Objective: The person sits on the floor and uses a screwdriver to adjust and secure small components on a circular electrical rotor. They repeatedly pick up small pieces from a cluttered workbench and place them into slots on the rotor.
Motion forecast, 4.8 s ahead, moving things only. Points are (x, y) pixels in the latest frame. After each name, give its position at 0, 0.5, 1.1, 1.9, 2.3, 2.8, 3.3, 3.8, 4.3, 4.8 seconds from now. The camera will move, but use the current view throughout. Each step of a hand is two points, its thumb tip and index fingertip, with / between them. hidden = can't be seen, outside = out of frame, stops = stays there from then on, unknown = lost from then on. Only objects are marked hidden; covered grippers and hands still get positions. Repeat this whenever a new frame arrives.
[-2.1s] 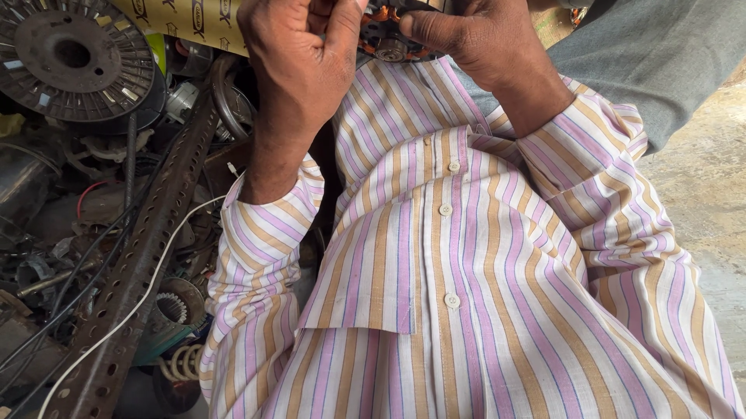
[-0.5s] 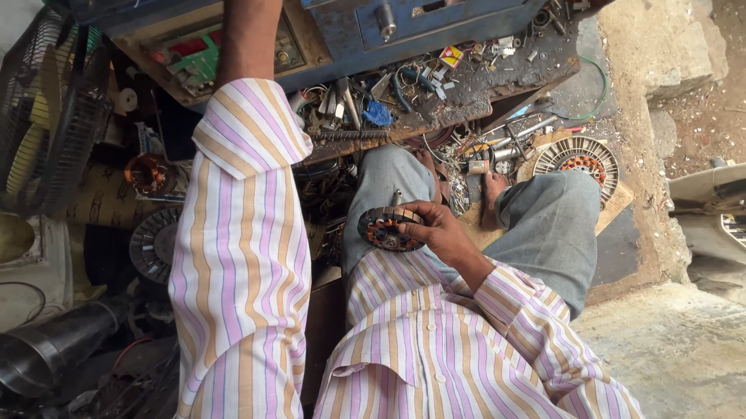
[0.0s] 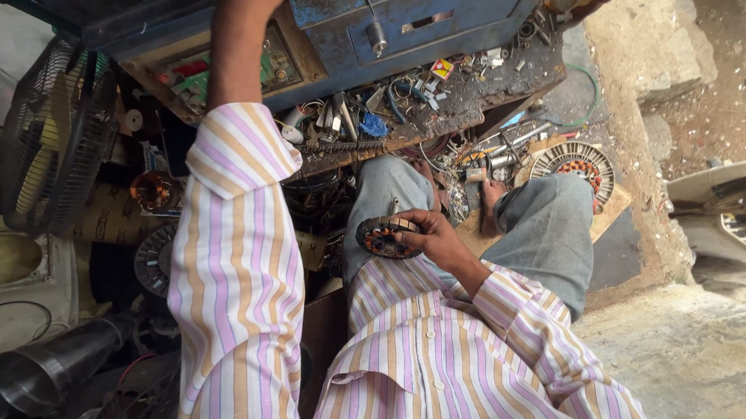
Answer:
round motor rotor with copper windings and shaft: (389, 236) (386, 240) (395, 252) (395, 252) (395, 252) (395, 252) (394, 249) (398, 246) stops
small white insulation piece: hidden hidden (427, 213) (427, 220) (426, 215) (420, 203) (380, 235) (393, 247) (396, 245) hidden
right hand: (385, 232)/(377, 214) (388, 242)/(380, 225) (426, 214)/(431, 202) (428, 221)/(428, 214) (428, 217)/(429, 209) (426, 218)/(422, 203) (402, 258)/(396, 237) stops

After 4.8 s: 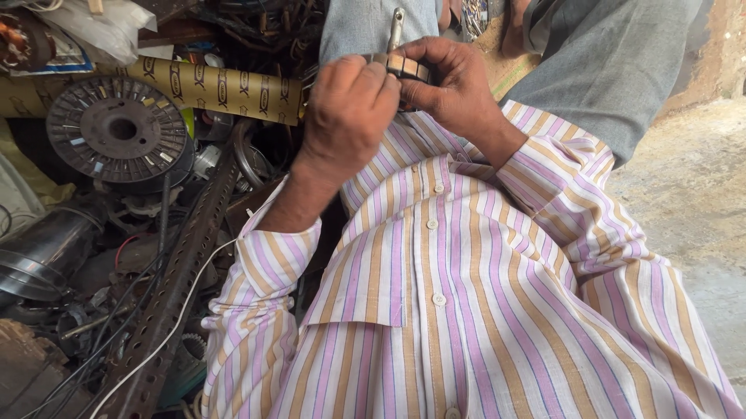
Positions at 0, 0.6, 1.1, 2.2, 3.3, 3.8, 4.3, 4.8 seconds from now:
round motor rotor with copper windings and shaft: (392, 73) (390, 78) (385, 70) (389, 66) (379, 83) (371, 86) stops
left hand: (390, 85)/(388, 72) (389, 74)/(376, 57) (355, 72)/(363, 46) (365, 66)/(373, 40) (381, 93)/(362, 82) unknown
right hand: (394, 89)/(394, 61) (393, 87)/(396, 65) (385, 89)/(386, 40) (391, 75)/(383, 31) (386, 100)/(385, 76) (377, 95)/(367, 69) (367, 87)/(359, 61) (362, 82)/(352, 59)

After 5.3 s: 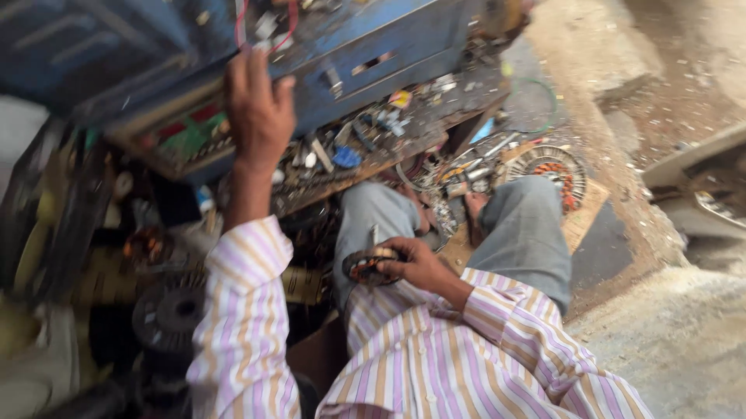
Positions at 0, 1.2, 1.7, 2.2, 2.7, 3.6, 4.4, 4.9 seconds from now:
round motor rotor with copper windings and shaft: (374, 265) (377, 265) (378, 265) (377, 267) (388, 273) (388, 273) (382, 265) (378, 262)
small white insulation piece: hidden hidden hidden hidden (410, 238) (396, 233) (385, 211) (355, 265)
right hand: (371, 265)/(366, 249) (381, 264)/(376, 249) (387, 262)/(383, 249) (384, 268)/(379, 254) (413, 237)/(416, 227) (401, 234)/(403, 230) (376, 254)/(378, 227) (384, 265)/(377, 254)

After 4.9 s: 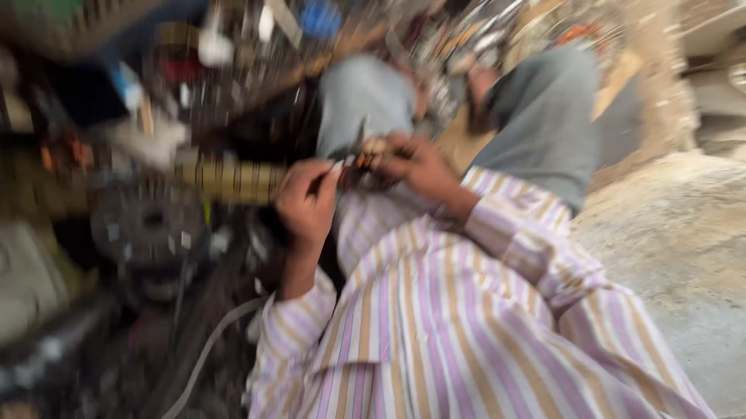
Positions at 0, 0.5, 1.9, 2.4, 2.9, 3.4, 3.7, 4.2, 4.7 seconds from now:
round motor rotor with copper windings and shaft: (367, 163) (362, 165) (363, 171) (360, 173) (367, 171) (365, 173) (361, 177) (361, 201) (361, 215)
small white insulation piece: (338, 166) (361, 166) (370, 172) (371, 172) (372, 172) (373, 171) hidden hidden hidden
left hand: (333, 164)/(327, 161) (353, 172)/(357, 166) (363, 174)/(361, 172) (370, 173)/(362, 179) (372, 173)/(360, 171) (371, 175)/(358, 159) (367, 176)/(357, 166) (372, 205)/(357, 189) (377, 235)/(363, 220)
right hand: (373, 162)/(365, 149) (377, 169)/(367, 151) (373, 180)/(376, 163) (373, 177)/(376, 163) (381, 176)/(378, 159) (379, 175)/(377, 161) (376, 177)/(372, 164) (375, 206)/(370, 184) (387, 240)/(376, 208)

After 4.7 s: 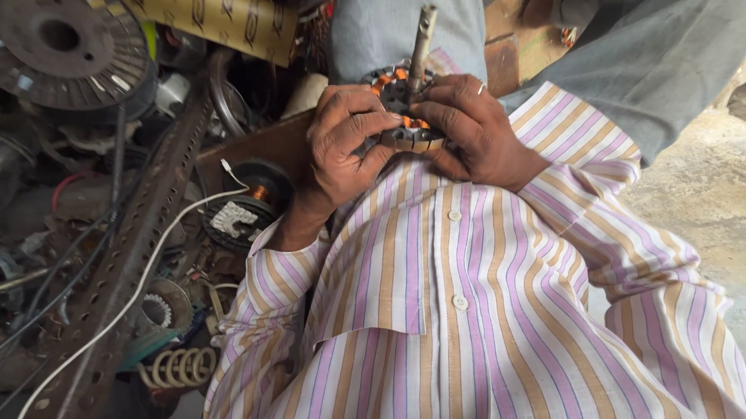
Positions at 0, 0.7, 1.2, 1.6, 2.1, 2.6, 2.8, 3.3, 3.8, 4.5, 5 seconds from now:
round motor rotor with copper windings and shaft: (406, 111) (404, 88) (405, 16) (412, 15) (407, 17) (407, 15) (403, 10) (410, 10) (419, 17) (406, 30) (415, 40)
left hand: (408, 140)/(397, 115) (390, 87)/(377, 57) (372, 19)/outside (389, 13)/outside (382, 20)/outside (383, 9)/outside outside outside (385, 11)/outside (387, 36)/(401, 7) (386, 35)/(399, 14)
right hand: (418, 149)/(417, 102) (413, 98)/(413, 60) (389, 14)/outside (392, 1)/outside (393, 0)/outside outside outside outside outside (392, 32)/outside (407, 26)/outside

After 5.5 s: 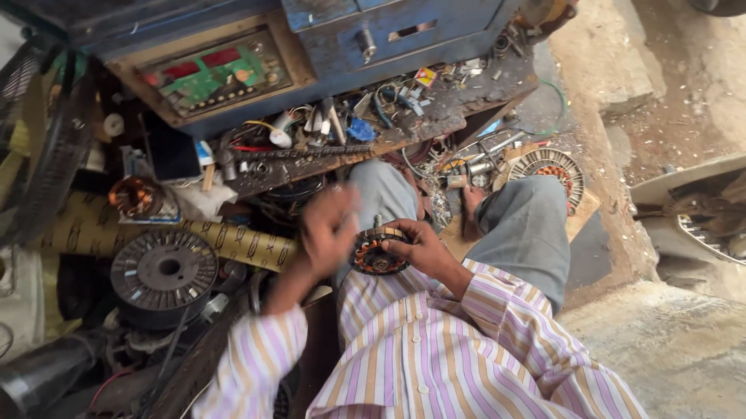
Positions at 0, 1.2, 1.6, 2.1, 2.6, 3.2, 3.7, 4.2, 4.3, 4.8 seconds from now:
small white insulation piece: hidden hidden (415, 209) (412, 210) (416, 210) (397, 188) (369, 243) (374, 250) (375, 250) (348, 249)
left hand: (352, 208)/(357, 187) (421, 202)/(422, 195) (419, 201)/(421, 193) (415, 204)/(411, 189) (419, 206)/(412, 190) (401, 182)/(406, 176) (369, 251)/(370, 245) (370, 263)/(372, 253) (372, 259)/(375, 251) (346, 251)/(340, 244)
right hand: (374, 240)/(369, 229) (390, 223)/(390, 195) (413, 202)/(413, 191) (411, 209)/(409, 198) (411, 204)/(410, 196) (392, 219)/(399, 190) (376, 242)/(369, 226) (377, 242)/(371, 230) (376, 243)/(369, 230) (382, 245)/(378, 231)

